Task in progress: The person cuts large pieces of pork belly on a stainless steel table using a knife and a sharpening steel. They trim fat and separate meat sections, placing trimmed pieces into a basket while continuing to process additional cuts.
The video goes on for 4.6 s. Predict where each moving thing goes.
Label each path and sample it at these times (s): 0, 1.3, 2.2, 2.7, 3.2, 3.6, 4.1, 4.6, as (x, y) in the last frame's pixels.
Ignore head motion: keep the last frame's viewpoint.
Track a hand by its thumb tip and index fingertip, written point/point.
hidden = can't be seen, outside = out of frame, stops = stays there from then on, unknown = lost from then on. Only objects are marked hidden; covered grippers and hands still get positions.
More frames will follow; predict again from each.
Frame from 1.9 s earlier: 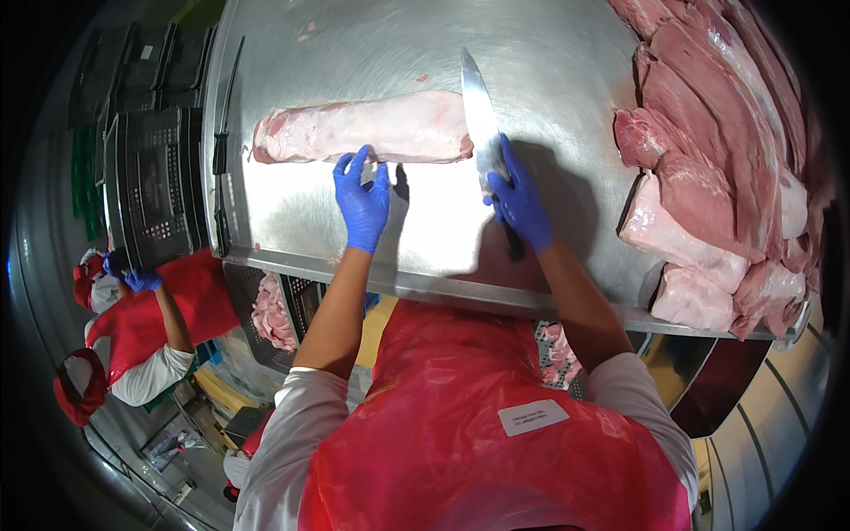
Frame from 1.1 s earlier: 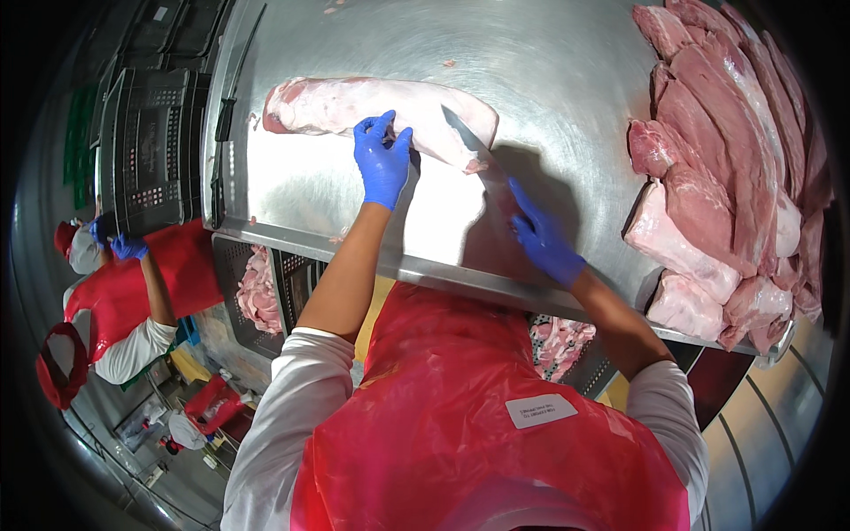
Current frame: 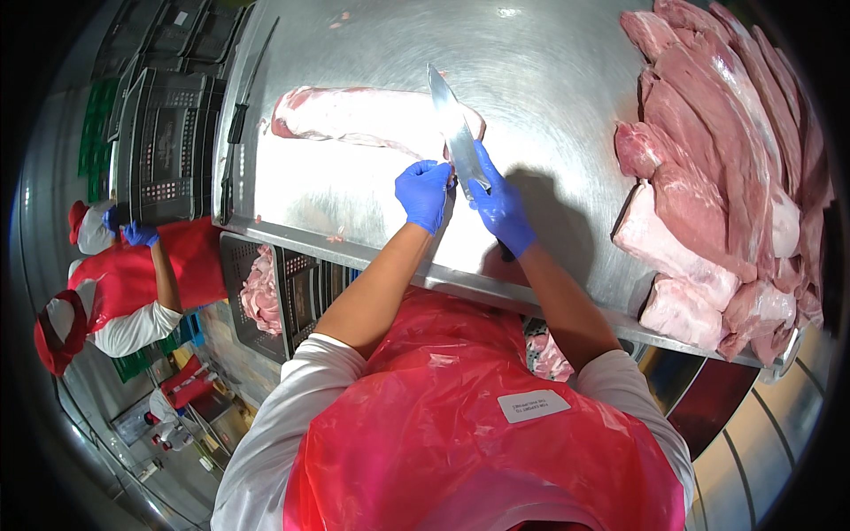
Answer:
large black-handled knife: (466, 157) (433, 150) (359, 145) (292, 200) (437, 143) (448, 169) (461, 175) (505, 173)
long strip of pork fat: hidden (422, 137) (393, 139) (183, 268) (267, 300) hidden hidden hidden
left hand: (447, 168)/(447, 172) (459, 155)/(457, 164) (413, 206)/(404, 196) (172, 341)/(167, 322) (258, 313)/(255, 309) (271, 265)/(270, 259) (302, 210)/(305, 203) (409, 155)/(394, 150)
right hand: (474, 184)/(479, 147) (464, 209)/(460, 184) (365, 161)/(370, 127) (318, 213)/(301, 190) (453, 166)/(450, 130) (472, 191)/(462, 157) (491, 200)/(471, 168) (524, 209)/(521, 172)

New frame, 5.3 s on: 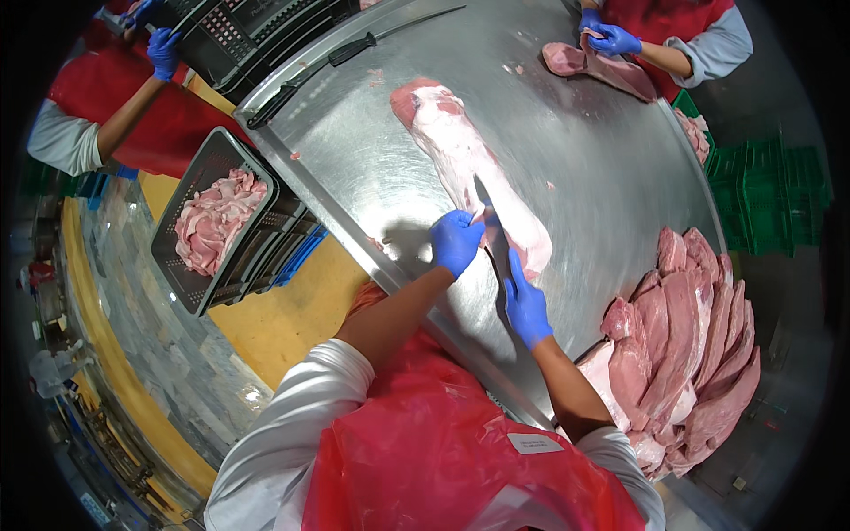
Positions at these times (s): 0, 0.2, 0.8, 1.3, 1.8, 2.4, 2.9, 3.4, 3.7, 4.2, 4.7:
large black-handled knife: (499, 246) (495, 236) (479, 193) (465, 173) (435, 151) (369, 162) (445, 154) (510, 239) (480, 189) (449, 134) (499, 242)
long strip of pork fat: hidden (474, 204) (474, 198) (479, 179) (473, 156) (165, 184) hidden hidden hidden hidden hidden
left hand: (475, 225)/(468, 229) (482, 227)/(474, 231) (491, 223)/(482, 227) (510, 213)/(496, 212) (543, 205)/(526, 201) (123, 236)/(135, 204) (274, 199)/(277, 193) (433, 167)/(418, 159) (421, 129)/(417, 127) (433, 133)/(429, 132) (417, 138)/(415, 137)
right hand: (509, 288)/(513, 256) (503, 271)/(510, 238) (470, 242)/(473, 230) (457, 211)/(460, 200) (437, 177)/(444, 161) (386, 188)/(383, 152) (457, 182)/(456, 146) (526, 275)/(523, 239) (494, 206)/(489, 168) (466, 156)/(456, 126) (525, 272)/(513, 235)

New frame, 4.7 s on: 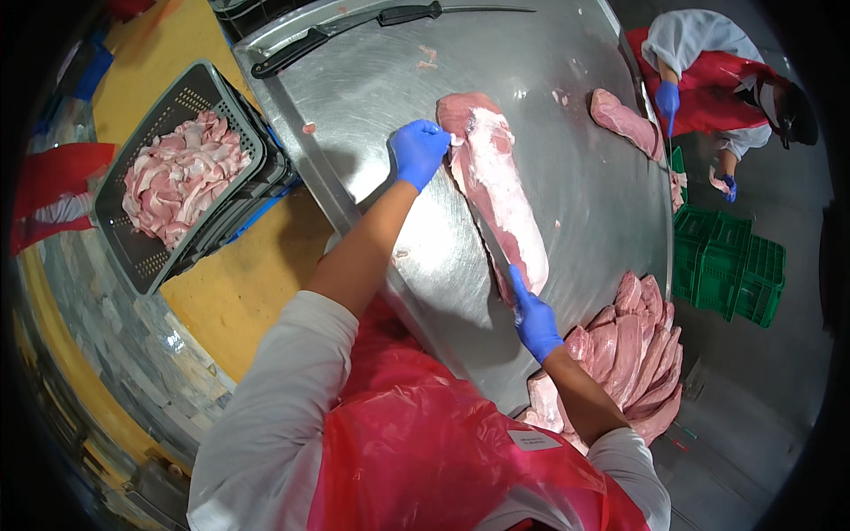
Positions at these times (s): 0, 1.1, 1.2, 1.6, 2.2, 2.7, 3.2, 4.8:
large black-handled knife: (501, 268) (495, 249) (502, 259) (454, 152) (479, 243) (509, 313) (484, 320) (497, 287)
long fat-covered pork loin: (497, 194) (497, 194) (497, 194) (497, 194) (497, 194) (497, 194) (493, 210) (501, 226)
small pork trimming: (453, 141) (443, 142) (440, 140) (438, 149) (310, 116) hidden hidden hidden
left hand: (443, 138)/(440, 136) (436, 141)/(430, 143) (430, 139)/(426, 141) (434, 142)/(431, 146) (296, 128)/(297, 102) (311, 141)/(326, 115) (502, 174)/(504, 154) (526, 254)/(539, 251)
right hand: (519, 300)/(518, 267) (511, 284)/(506, 248) (522, 296)/(514, 258) (469, 180)/(463, 144) (487, 273)/(495, 238) (508, 314)/(524, 312) (475, 327)/(488, 323) (490, 287)/(509, 294)

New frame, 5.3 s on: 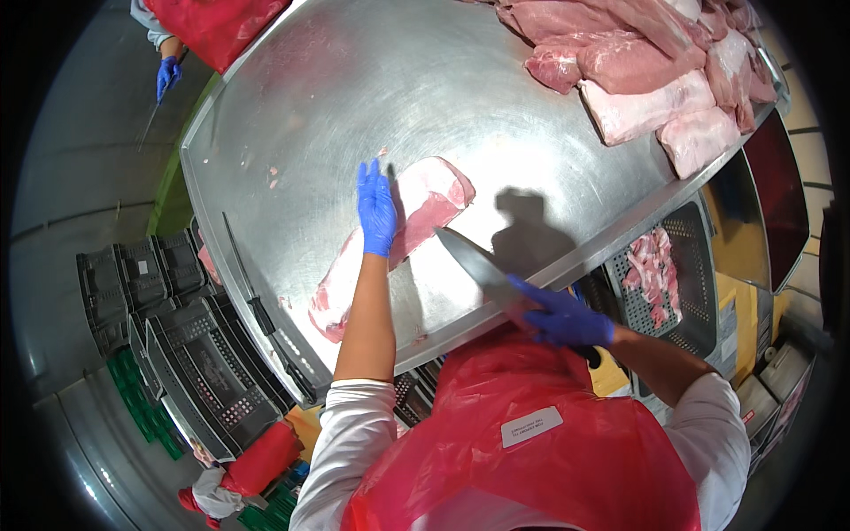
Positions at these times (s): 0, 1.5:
large black-handled knife: (511, 295) (511, 181)
left hand: (383, 179)/(376, 161) (428, 140)/(423, 142)
right hand: (528, 314)/(516, 271) (510, 184)/(509, 153)

